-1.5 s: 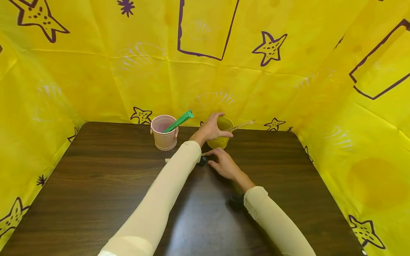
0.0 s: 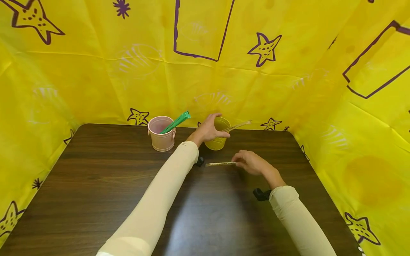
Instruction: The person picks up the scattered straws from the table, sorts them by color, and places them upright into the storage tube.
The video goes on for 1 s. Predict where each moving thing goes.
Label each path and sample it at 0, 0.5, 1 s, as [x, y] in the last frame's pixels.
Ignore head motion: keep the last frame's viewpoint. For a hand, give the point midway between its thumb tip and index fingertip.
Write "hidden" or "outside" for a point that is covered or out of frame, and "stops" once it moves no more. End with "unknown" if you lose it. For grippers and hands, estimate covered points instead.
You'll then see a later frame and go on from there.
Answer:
yellow wrapped straw: [231, 163] [251, 133] [260, 107]
right hand: [233, 165] [247, 134] [249, 108]

